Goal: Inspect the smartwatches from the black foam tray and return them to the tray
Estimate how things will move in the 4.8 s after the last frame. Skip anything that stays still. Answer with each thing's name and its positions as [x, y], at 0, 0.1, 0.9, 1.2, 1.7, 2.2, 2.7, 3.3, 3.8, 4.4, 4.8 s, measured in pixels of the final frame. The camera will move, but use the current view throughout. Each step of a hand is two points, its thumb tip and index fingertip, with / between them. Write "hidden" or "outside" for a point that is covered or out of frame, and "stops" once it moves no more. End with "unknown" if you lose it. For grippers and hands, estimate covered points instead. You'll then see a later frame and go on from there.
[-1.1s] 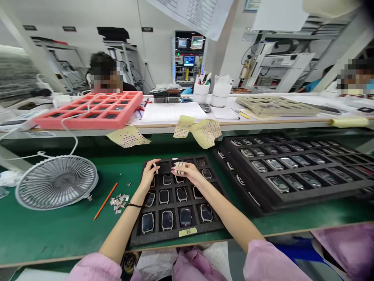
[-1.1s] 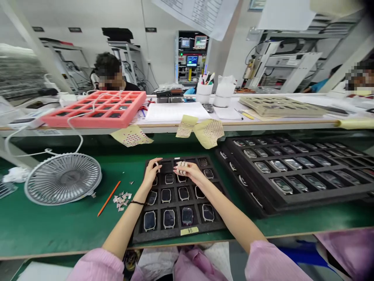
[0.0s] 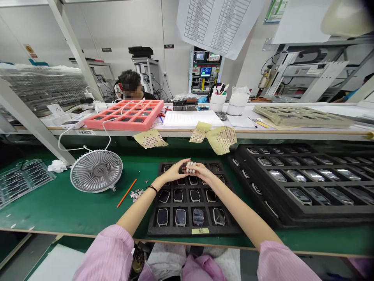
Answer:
stack of smartwatches with purple watch: hidden hidden hidden hidden [217, 164] [222, 172] [222, 175] [210, 178] [209, 177] [196, 178] [195, 176]
left hand: [186, 174]/[190, 161] [192, 175]/[195, 163] [184, 171]/[186, 162] [184, 166]/[187, 164] [213, 170]/[219, 165] [220, 178]/[223, 168] [221, 181]/[224, 169] [208, 181]/[214, 178] [207, 181]/[212, 174] [193, 180]/[199, 175] [192, 182]/[198, 173]
right hand: [185, 167]/[186, 166] [186, 167]/[187, 166] [196, 162]/[196, 159] [190, 170]/[187, 165] [184, 190]/[179, 183] [184, 191]/[181, 185] [181, 195]/[178, 192] [180, 198]/[179, 196] [180, 199]/[180, 197] [186, 193]/[185, 194] [205, 167]/[200, 167]

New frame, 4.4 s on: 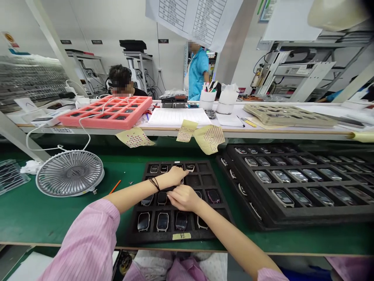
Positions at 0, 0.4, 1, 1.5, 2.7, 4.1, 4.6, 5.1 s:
stack of smartwatches with purple watch: [182, 180] [180, 178] [153, 177] [147, 189] [150, 195] hidden [161, 186] [162, 182]
left hand: [179, 181]/[186, 176] [178, 184]/[185, 174] [157, 186]/[157, 169] [150, 187]/[152, 182] [153, 191]/[153, 188] [152, 206]/[156, 184] [132, 186]/[134, 188] [143, 178]/[146, 179]
right hand: [169, 196]/[169, 197] [190, 169]/[187, 168] [158, 175]/[158, 169] [155, 193]/[146, 189] [158, 197]/[147, 189] [146, 195]/[145, 185] [163, 177]/[154, 178] [165, 175]/[157, 171]

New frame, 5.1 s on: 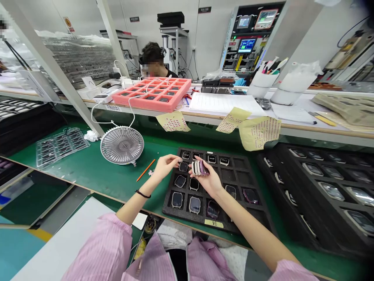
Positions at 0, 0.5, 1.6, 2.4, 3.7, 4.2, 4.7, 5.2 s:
stack of smartwatches with purple watch: [199, 168] [200, 169] [199, 171] [199, 170] [198, 173] [196, 177] [196, 180] [192, 186]
left hand: [179, 160]/[180, 161] [193, 166]/[192, 167] [186, 174]/[185, 171] [161, 171]/[163, 171] [184, 171]/[184, 173] [189, 176]/[187, 184] [191, 186]/[187, 182] [189, 187]/[182, 178]
right hand: [203, 162]/[194, 157] [202, 164]/[200, 154] [202, 164]/[198, 153] [202, 163]/[196, 155] [199, 164]/[190, 159] [195, 169]/[184, 167] [192, 172]/[187, 177] [188, 178]/[180, 186]

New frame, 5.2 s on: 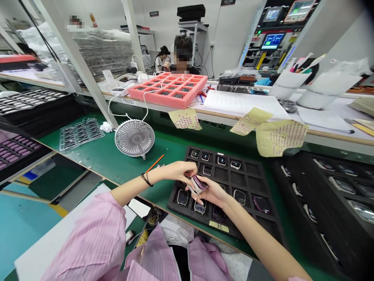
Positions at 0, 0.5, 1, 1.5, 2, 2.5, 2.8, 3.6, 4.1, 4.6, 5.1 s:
stack of smartwatches with purple watch: [199, 184] [200, 178] [205, 172] [215, 173] [219, 171] [209, 172] [208, 173] [200, 182] [197, 187] [208, 183] [218, 175]
left hand: [196, 185]/[189, 175] [167, 169]/[166, 167] [191, 164]/[189, 161] [210, 168]/[211, 164] [212, 176]/[216, 164] [181, 167]/[184, 162] [161, 167]/[164, 165] [200, 181]/[200, 183] [200, 183]/[199, 184] [209, 180]/[207, 167] [225, 169]/[237, 158]
right hand: [195, 176]/[187, 183] [201, 170]/[192, 166] [209, 167]/[205, 156] [215, 169]/[218, 158] [220, 169]/[224, 158] [210, 167]/[212, 157] [210, 167]/[211, 157] [198, 171]/[191, 178] [196, 175]/[189, 184] [205, 172]/[198, 174] [222, 163]/[224, 153]

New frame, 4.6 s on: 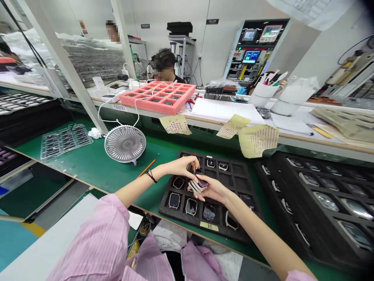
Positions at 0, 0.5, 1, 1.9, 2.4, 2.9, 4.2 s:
stack of smartwatches with purple watch: [199, 186] [207, 177] [215, 170] [210, 161] stops
left hand: [199, 182]/[197, 170] [214, 171]/[225, 160] [220, 179]/[224, 165] [206, 159]/[208, 156] [206, 160]/[208, 157] stops
right hand: [195, 175]/[189, 177] [211, 165]/[213, 156] [215, 170]/[214, 167] [216, 165]/[216, 162] stops

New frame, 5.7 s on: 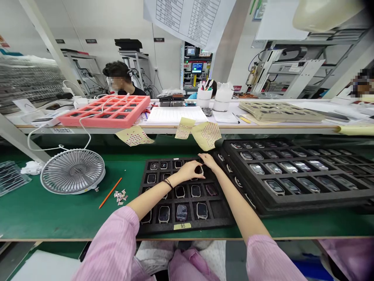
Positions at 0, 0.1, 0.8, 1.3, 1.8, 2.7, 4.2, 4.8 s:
stack of smartwatches with yellow watch: hidden hidden hidden [169, 177] [153, 174] [149, 182] [161, 187] [170, 182]
left hand: [205, 179]/[204, 168] [209, 179]/[209, 170] [179, 171]/[180, 167] [166, 181]/[173, 170] [153, 180]/[157, 170] [149, 189]/[155, 183] [162, 188]/[167, 179] [168, 172]/[173, 177]
right hand: [197, 152]/[197, 151] [197, 153]/[197, 151] [189, 166]/[186, 162] [162, 198]/[167, 201] [161, 199]/[166, 202] [165, 192]/[168, 197] [169, 189]/[161, 186] [171, 184]/[167, 172]

